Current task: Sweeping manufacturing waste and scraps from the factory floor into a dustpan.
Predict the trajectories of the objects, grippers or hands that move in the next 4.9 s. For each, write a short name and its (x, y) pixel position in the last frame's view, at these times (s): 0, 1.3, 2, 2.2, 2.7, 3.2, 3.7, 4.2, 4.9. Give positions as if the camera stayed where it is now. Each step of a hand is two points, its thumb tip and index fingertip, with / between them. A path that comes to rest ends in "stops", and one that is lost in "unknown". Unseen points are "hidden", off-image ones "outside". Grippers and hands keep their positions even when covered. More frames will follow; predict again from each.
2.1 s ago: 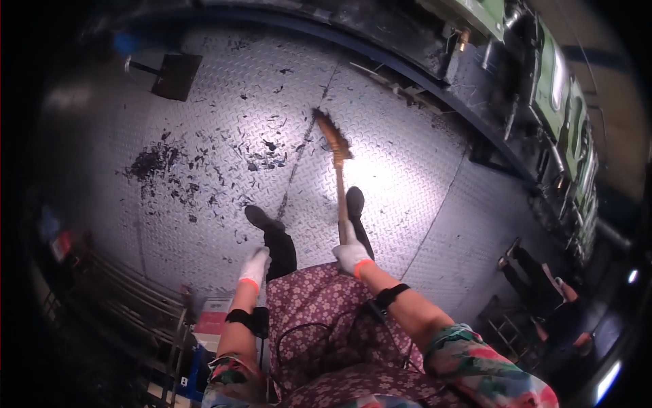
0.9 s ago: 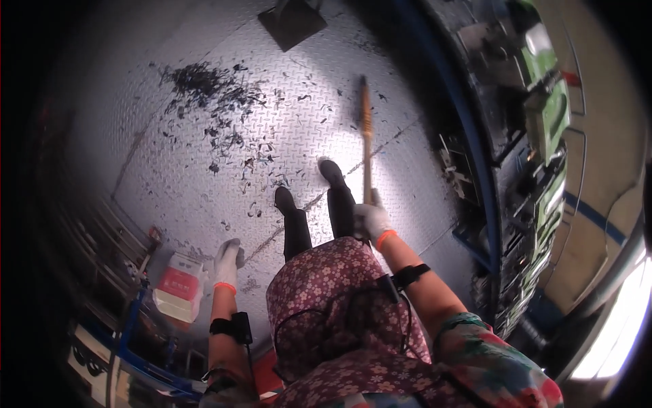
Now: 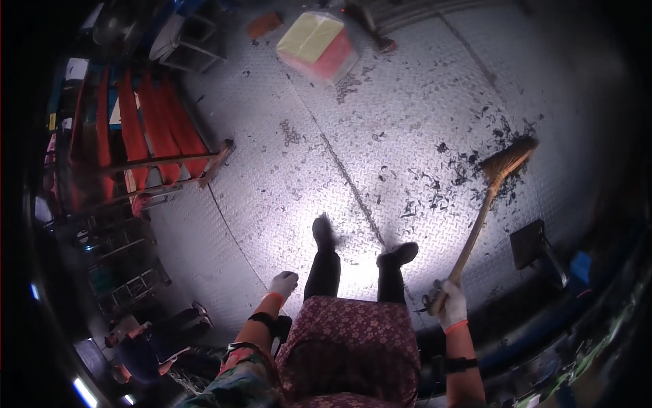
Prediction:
straw broom with wooden handle: (489, 199) (345, 126) (294, 83) (253, 158) (232, 178) (364, 140) (301, 98) (439, 181) (476, 214)
left hand: (296, 275)/(298, 277) (267, 272)/(273, 274) (289, 244)/(295, 247) (293, 250)/(300, 253) (295, 281)/(301, 281) (270, 265)/(274, 265) (266, 248)/(271, 250) (272, 251)/(275, 254) (304, 236)/(303, 238)
right hand: (446, 280)/(448, 273) (370, 181)/(381, 180) (313, 116)/(322, 121) (291, 182)/(305, 183) (259, 181)/(268, 179) (386, 184)/(396, 192) (336, 119)/(344, 123) (434, 245)/(435, 253) (507, 261)/(510, 265)

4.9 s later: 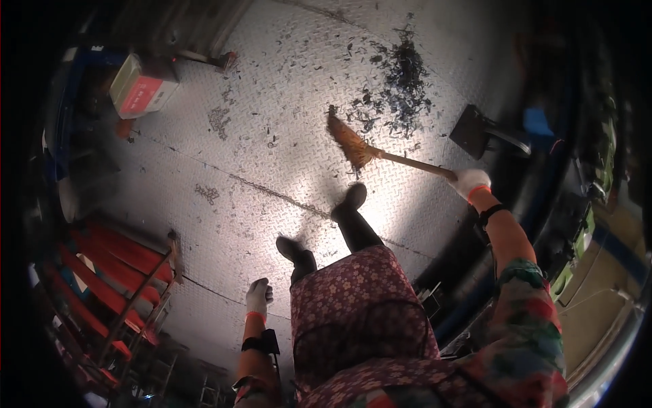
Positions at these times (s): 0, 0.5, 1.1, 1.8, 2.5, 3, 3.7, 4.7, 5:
straw broom with wooden handle: (389, 157) (330, 142) (324, 45) (391, 8) outside outside (441, 26) (442, 37) (494, 30)
left hand: (265, 280)/(268, 281) (257, 249)/(259, 252) (189, 182)/(190, 186) (212, 121)/(212, 130) outside outside outside outside outside
right hand: (448, 179)/(455, 178) (386, 166)/(395, 165) (374, 93)/(385, 100) (426, 41)/(428, 57) (411, 13)/(403, 22) outside (432, 14)/(419, 24) (417, 5)/(408, 15) (477, 22)/(470, 30)

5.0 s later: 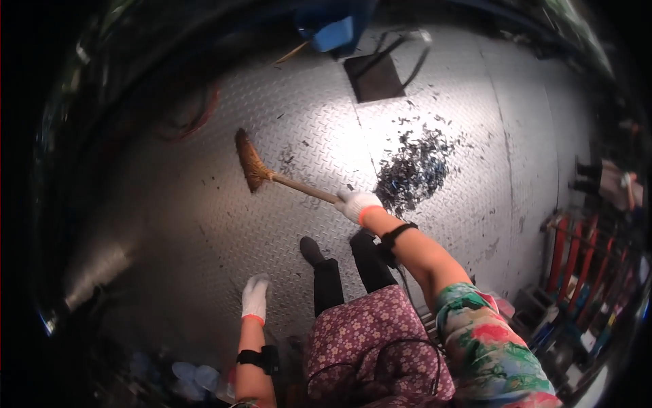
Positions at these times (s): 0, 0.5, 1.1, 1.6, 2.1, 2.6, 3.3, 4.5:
straw broom with wooden handle: (283, 181) (436, 195) (472, 93) (474, 176) (456, 177) (455, 213) (447, 214) (450, 202)
dark metal dustpan with long handle: (374, 78) (374, 78) (372, 80) (363, 93) (333, 122) (341, 120) (346, 113) (314, 109)
left hand: (264, 281)/(266, 277) (356, 142)/(346, 134) (427, 36)/(402, 37) (381, 61)/(373, 65) (361, 83)/(356, 83) (379, 90)/(368, 90) (372, 83)/(357, 82) (319, 87)/(315, 86)
right hand: (340, 207)/(344, 198) (465, 257)/(463, 255) (469, 139)/(472, 126) (472, 248)/(479, 230) (431, 238)/(443, 227) (425, 243)/(434, 240) (408, 217)/(406, 227) (431, 199)/(429, 201)

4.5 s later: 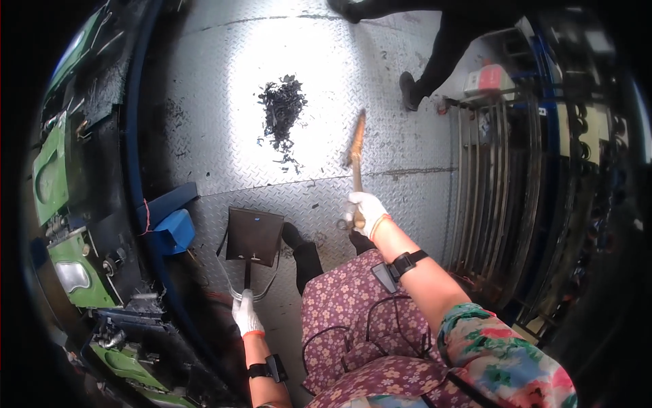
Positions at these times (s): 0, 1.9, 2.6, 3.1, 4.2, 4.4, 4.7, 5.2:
straw broom with wooden handle: (356, 163) (338, 66) (364, 68) (379, 33) (334, 199) (310, 155) (285, 104) (234, 133)
dark metal dustpan with long handle: (254, 237) (283, 192) (284, 165) (291, 166) (383, 237) (365, 230) (329, 220) (306, 210)
left hand: (250, 291)/(247, 285) (272, 239)/(270, 249) (279, 219)/(278, 229) (326, 217)/(326, 225) (428, 261)/(430, 257) (415, 259)/(417, 254) (388, 253)/(390, 247) (355, 232)/(358, 231)
right hand: (348, 192)/(350, 192) (371, 107)/(364, 96) (376, 98)/(381, 97) (385, 43)/(388, 41) (335, 154)/(334, 143) (327, 103)/(330, 90) (323, 60)/(334, 51) (263, 95)/(280, 90)

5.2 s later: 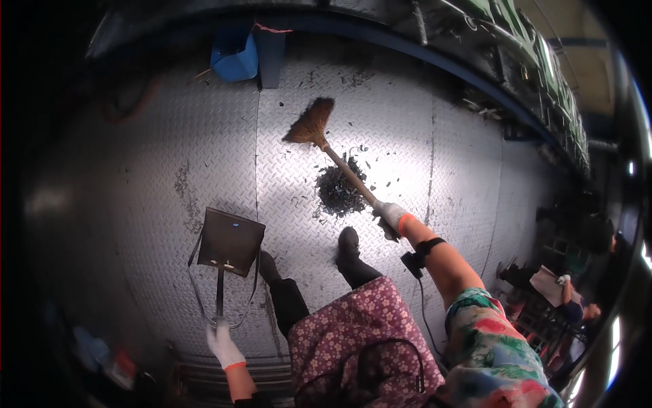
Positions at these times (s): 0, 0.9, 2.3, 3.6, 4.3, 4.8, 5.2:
straw broom with wooden handle: (334, 156) (413, 121) (412, 183) (364, 243) (426, 167) (396, 230) (428, 227)
dark metal dustpan with long handle: (230, 242) (301, 244) (322, 278) (317, 293) (367, 245) (371, 255) (349, 266)
left hand: (219, 319)/(217, 315) (301, 322)/(298, 316) (323, 349)/(314, 345) (324, 323)/(303, 320) (374, 257)/(354, 260) (378, 261)/(359, 262) (372, 275)/(353, 274)
right hand: (375, 202)/(376, 219) (466, 180)/(459, 159) (478, 217)/(464, 199) (418, 266)/(415, 255) (453, 221)/(453, 201) (445, 269)/(435, 253) (458, 274)/(454, 252)

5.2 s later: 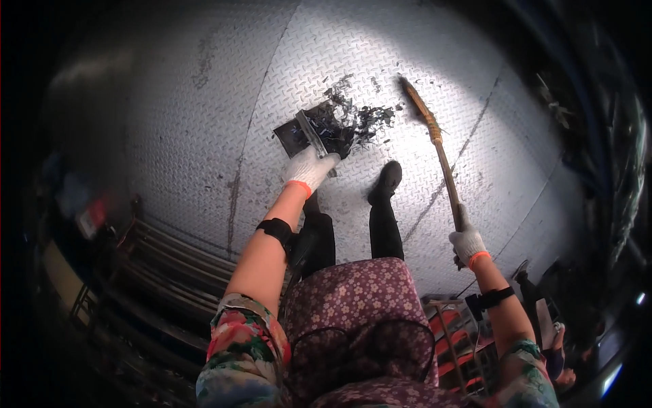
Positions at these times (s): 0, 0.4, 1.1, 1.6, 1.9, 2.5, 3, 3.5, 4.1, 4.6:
straw broom with wooden handle: (440, 151) (356, 168) (389, 160) (358, 126) (331, 169) (326, 176) (327, 150) (390, 171) (398, 157) (405, 87)
dark metal dustpan with long handle: (314, 133) (304, 135) (293, 145) (258, 153) (229, 184) (222, 235) (261, 229) (271, 217) (283, 209) (305, 183)
left hand: (335, 156)/(317, 153) (327, 159)/(309, 158) (270, 207)/(270, 199) (224, 206)/(227, 201) (186, 241)/(192, 239) (194, 312)/(198, 309) (230, 306)/(234, 303) (240, 289)/(242, 281) (259, 249)/(258, 241) (313, 188)/(306, 185)
right hand: (456, 237)/(463, 205) (360, 254)/(376, 220) (431, 280)/(440, 240) (391, 208)/(392, 176) (386, 266)/(393, 234) (392, 185)/(395, 174) (406, 183)/(410, 173) (434, 231)/(437, 227) (476, 185)/(486, 182) (461, 172)/(464, 134)

